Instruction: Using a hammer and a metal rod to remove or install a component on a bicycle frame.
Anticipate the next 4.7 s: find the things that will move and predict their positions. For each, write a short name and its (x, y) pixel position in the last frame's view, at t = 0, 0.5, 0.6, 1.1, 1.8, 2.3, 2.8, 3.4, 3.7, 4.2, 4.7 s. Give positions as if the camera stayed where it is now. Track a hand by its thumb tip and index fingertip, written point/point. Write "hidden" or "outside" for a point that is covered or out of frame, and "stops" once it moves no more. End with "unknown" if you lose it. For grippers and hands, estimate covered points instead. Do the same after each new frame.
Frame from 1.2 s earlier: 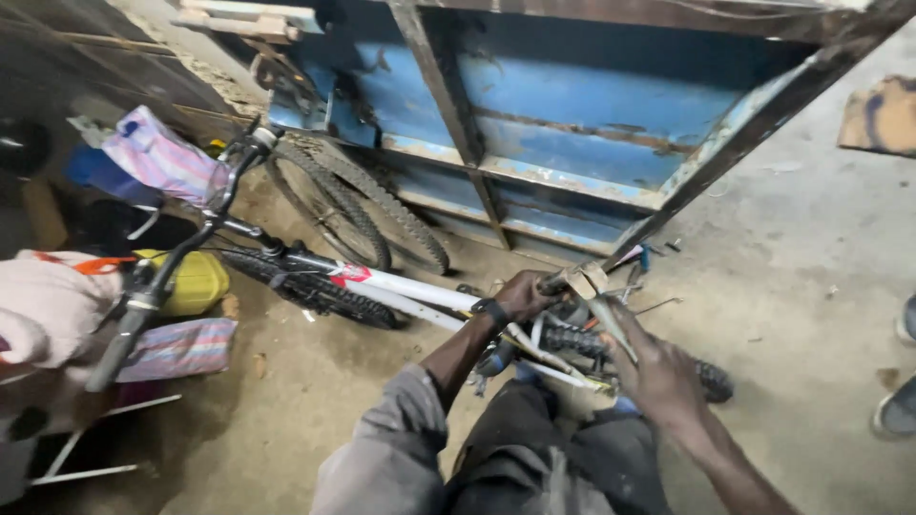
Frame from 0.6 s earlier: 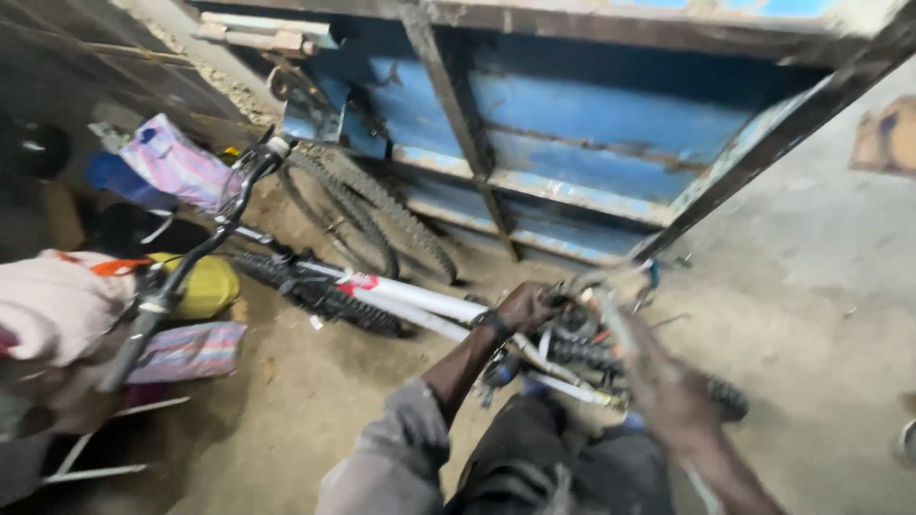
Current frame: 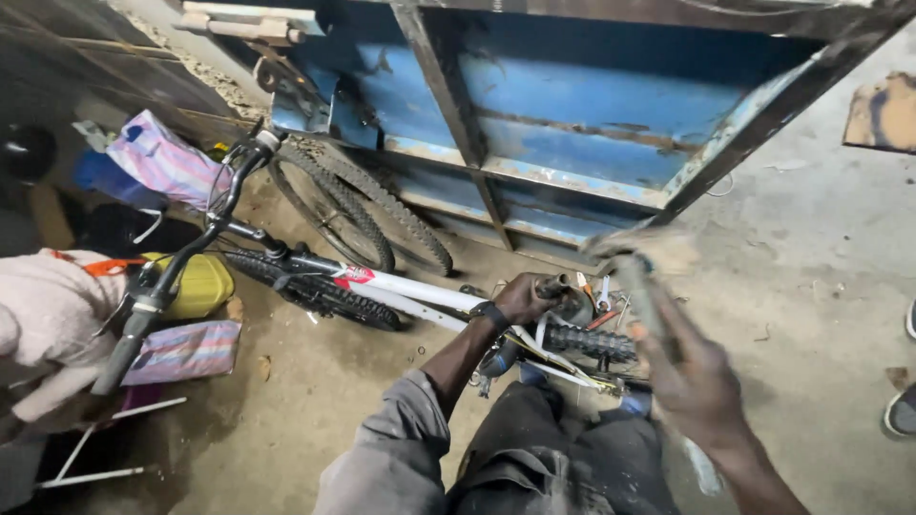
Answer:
metal claw hammer: (658, 336) (644, 361) (663, 360) (688, 380) (672, 374) (677, 378) (701, 411) outside outside outside outside
metal seat post tube: (545, 289) (542, 289) (549, 294) (550, 264) (554, 300) (571, 303) (619, 322) (853, 425) outside outside outside
left hand: (568, 304)/(568, 302) (563, 304)/(561, 298) (564, 304)/(563, 298) (573, 276)/(574, 269) (526, 255)/(549, 248) (531, 259)/(572, 243) (580, 282)/(622, 262) (806, 363)/(850, 383) outside outside outside
right hand: (653, 346)/(664, 292) (632, 349)/(638, 306) (649, 346)/(655, 300) (675, 361)/(676, 326) (656, 347)/(655, 343) (652, 360)/(658, 348) (683, 389)/(692, 377) outside outside outside outside

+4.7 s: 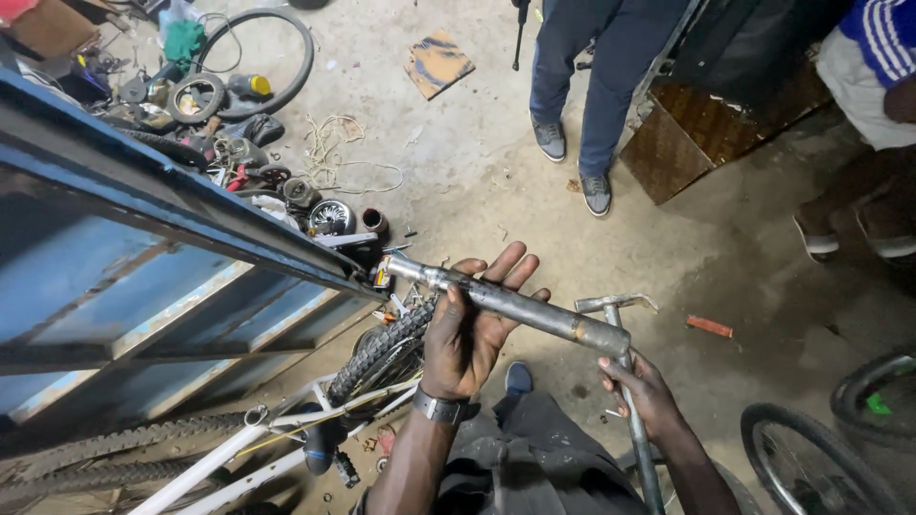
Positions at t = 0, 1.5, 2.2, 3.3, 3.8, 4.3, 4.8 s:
metal claw hammer: (630, 389) (531, 494) (453, 482) (449, 475) (450, 473) (453, 482) (457, 487)
metal seat post tube: (508, 303) (373, 411) (315, 450) (299, 452) (268, 468) (273, 480) (276, 481)
left hand: (468, 292)/(490, 272) (385, 389)/(383, 390) (284, 429)/(308, 406) (293, 439)/(280, 440) (255, 447)/(260, 440) (258, 446)/(270, 434) (265, 448)/(276, 435)
right hand: (607, 365)/(606, 364) (512, 491)/(519, 483) (433, 483)/(436, 479) (427, 482)/(436, 486) (427, 479)/(435, 477) (431, 488)/(436, 482) (435, 489)/(439, 483)

